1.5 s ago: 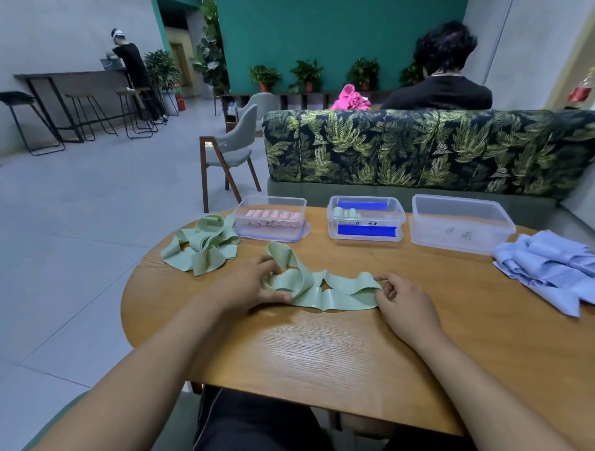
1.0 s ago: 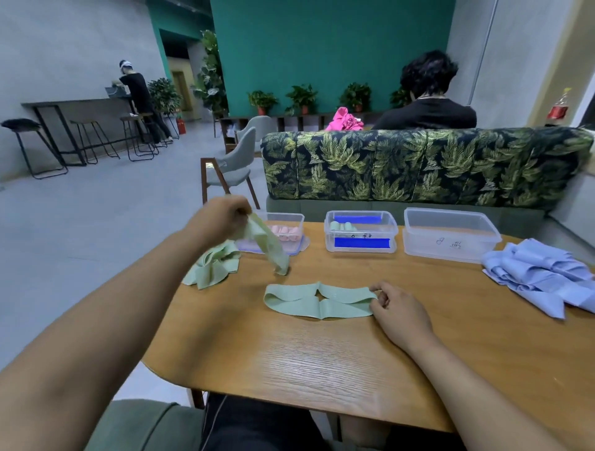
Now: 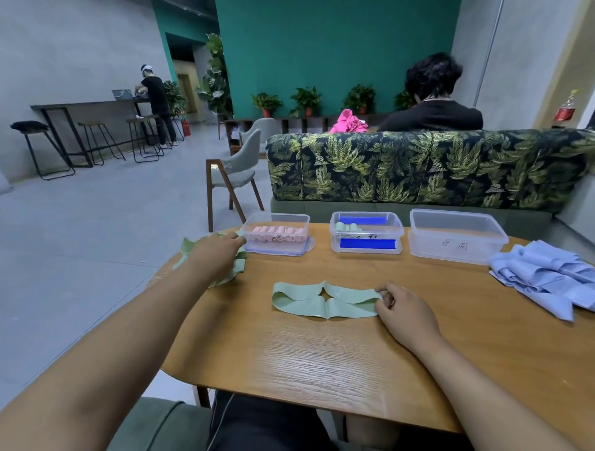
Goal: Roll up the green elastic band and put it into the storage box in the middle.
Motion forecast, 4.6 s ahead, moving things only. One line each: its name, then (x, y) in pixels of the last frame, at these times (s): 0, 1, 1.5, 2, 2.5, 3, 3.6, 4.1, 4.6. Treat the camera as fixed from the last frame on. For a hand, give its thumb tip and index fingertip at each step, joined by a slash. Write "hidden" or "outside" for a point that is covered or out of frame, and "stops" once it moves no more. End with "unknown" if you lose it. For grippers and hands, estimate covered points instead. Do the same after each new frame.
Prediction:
green elastic band: (326, 303) (349, 296) (408, 262) (379, 309) (381, 302) (381, 302) (374, 307) (374, 309) (373, 323)
left hand: (227, 259)/(240, 244) (356, 258)/(348, 262) (380, 175)/(374, 183) (349, 260)/(345, 261) (332, 276)/(336, 269) (341, 256)/(337, 257) (346, 292)/(351, 286) (348, 306)/(357, 298) (346, 322)/(350, 299)
right hand: (382, 303)/(376, 297) (367, 283)/(371, 258) (383, 276)/(381, 270) (402, 318)/(398, 306) (401, 324)/(393, 316) (403, 324)/(394, 316) (391, 348)/(387, 335) (387, 358)/(387, 359) (391, 333)/(386, 313)

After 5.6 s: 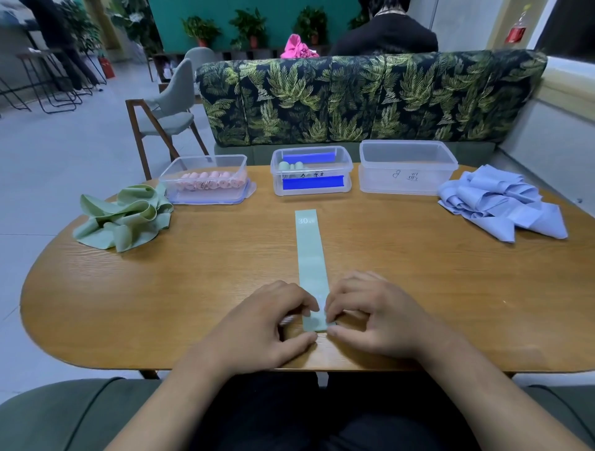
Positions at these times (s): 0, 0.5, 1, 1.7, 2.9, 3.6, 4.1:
green elastic band: (312, 270) (312, 268) (313, 269) (313, 267) (313, 265) (313, 260) (312, 258)
left hand: (313, 335)/(315, 312) (307, 322)/(308, 319) (309, 324)/(311, 320) (314, 314)/(312, 316) (308, 312)/(307, 310) (304, 298)/(311, 293) (304, 299)/(307, 294)
right hand: (329, 327)/(331, 320) (328, 308)/(328, 313) (328, 323)/(329, 322) (326, 317)/(329, 322) (330, 312)/(323, 308) (330, 302)/(326, 299) (327, 302)/(316, 299)

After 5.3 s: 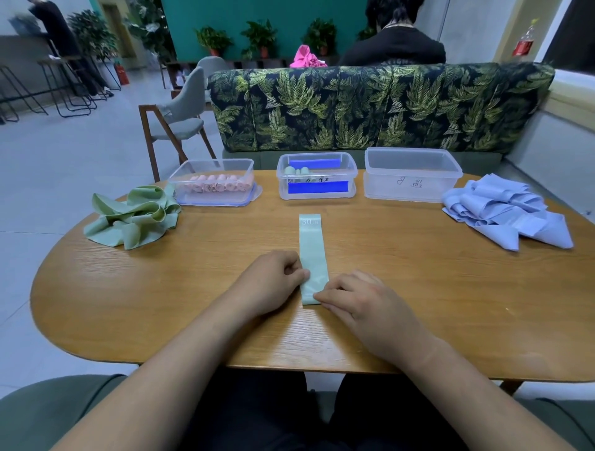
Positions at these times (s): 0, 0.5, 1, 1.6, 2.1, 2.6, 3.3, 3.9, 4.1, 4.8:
green elastic band: (313, 260) (313, 260) (312, 256) (313, 254) (312, 250) (312, 247) (313, 241) (312, 235) (311, 233) (310, 228)
left hand: (307, 271)/(293, 280) (300, 274)/(298, 272) (304, 285)/(305, 283) (308, 284)/(313, 284) (307, 289)/(307, 260) (304, 288)/(312, 271) (314, 267)/(307, 261) (312, 254)/(310, 237) (306, 263)/(306, 239) (303, 252)/(301, 240)
right hand: (326, 302)/(317, 297) (324, 302)/(316, 296) (324, 291)/(311, 287) (336, 290)/(326, 289) (336, 281)/(323, 269) (346, 273)/(334, 253) (342, 243)/(330, 247) (325, 261)/(325, 251) (326, 255)/(324, 249) (324, 238)/(329, 240)

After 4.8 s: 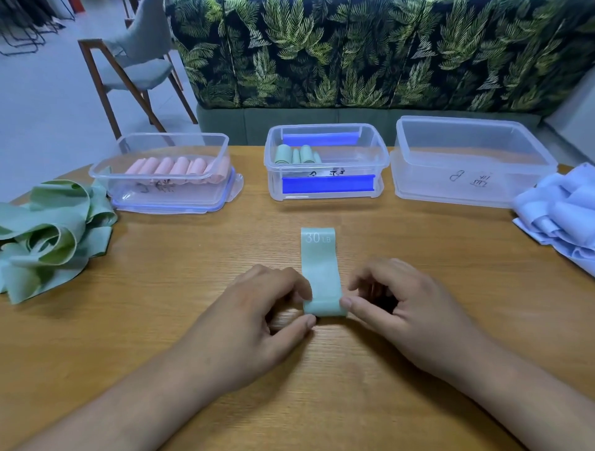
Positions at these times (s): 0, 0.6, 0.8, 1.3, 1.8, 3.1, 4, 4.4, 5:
green elastic band: (322, 276) (322, 269) (323, 267) (322, 260) (321, 254) (332, 235) (350, 236) (370, 224) (350, 244)
left hand: (310, 321)/(307, 301) (310, 292)/(310, 292) (310, 279)/(310, 268) (308, 290)/(311, 266) (306, 284)/(309, 250) (324, 233)/(323, 223) (337, 217)/(346, 245) (340, 231)/(338, 258) (364, 266)/(346, 222)
right hand: (348, 298)/(353, 295) (344, 306)/(342, 293) (343, 299)/(344, 287) (344, 279)/(339, 272) (350, 275)/(338, 266) (373, 243)/(364, 213) (372, 249)/(356, 229) (372, 242)/(366, 223) (355, 250)/(345, 243)

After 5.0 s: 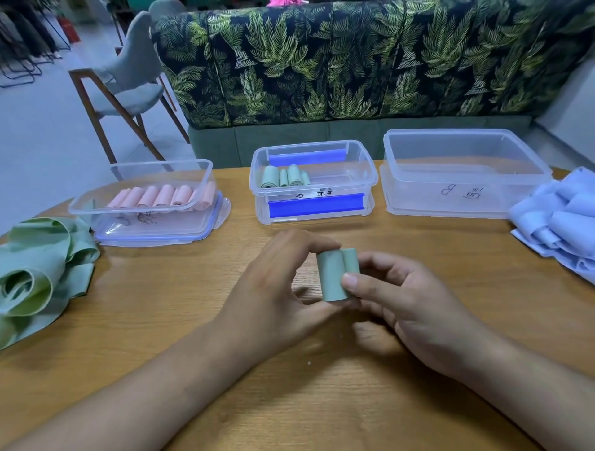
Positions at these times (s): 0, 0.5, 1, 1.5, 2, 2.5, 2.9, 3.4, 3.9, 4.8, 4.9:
green elastic band: (337, 273) (342, 275) (334, 152) (317, 178) (319, 179) (321, 178) (320, 178) (315, 178) (315, 176) (316, 169) (316, 169)
green elastic band: (28, 275) (28, 275) (28, 275) (28, 275) (28, 275) (28, 275) (28, 275) (28, 275) (28, 275) outside outside
left hand: (353, 297)/(332, 250) (353, 297)/(339, 250) (280, 182)/(280, 178) (284, 190)/(278, 201) (284, 190)/(278, 200) (284, 190)/(280, 197) (283, 194)/(282, 189) (279, 193)/(281, 190) (266, 201)/(267, 188) outside outside
right hand: (342, 281)/(333, 271) (344, 283)/(340, 273) (327, 146)/(345, 133) (314, 169)/(318, 163) (311, 168)/(326, 167) (327, 159)/(314, 170) (322, 165)/(309, 172) (320, 166)/(308, 178) (324, 154)/(301, 166) (23, 318)/outside (27, 307)/(13, 315)

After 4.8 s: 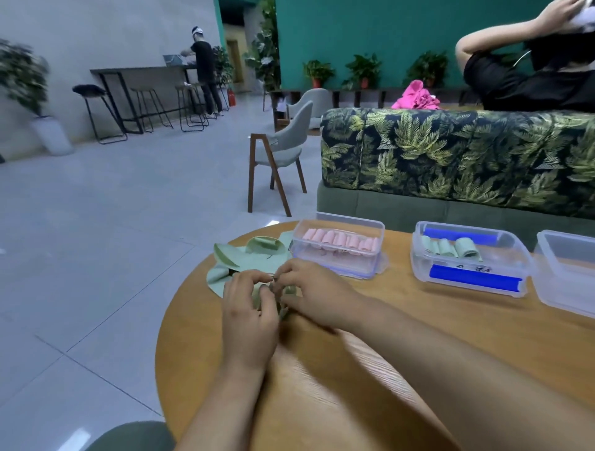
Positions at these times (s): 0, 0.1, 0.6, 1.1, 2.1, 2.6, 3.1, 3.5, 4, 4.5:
green elastic band: (256, 282) (257, 281) (301, 293) (471, 362) (576, 436) outside outside outside outside outside
left hand: (262, 292)/(269, 281) (269, 293)/(276, 286) (293, 301)/(299, 292) (413, 357)/(422, 335) (403, 332)/(402, 328) (418, 358)/(412, 335) (457, 421)/(459, 410) outside/(482, 447) outside outside
right hand: (285, 297)/(272, 293) (291, 292)/(280, 294) (338, 307)/(324, 305) (560, 388)/(581, 393) outside outside outside outside outside outside

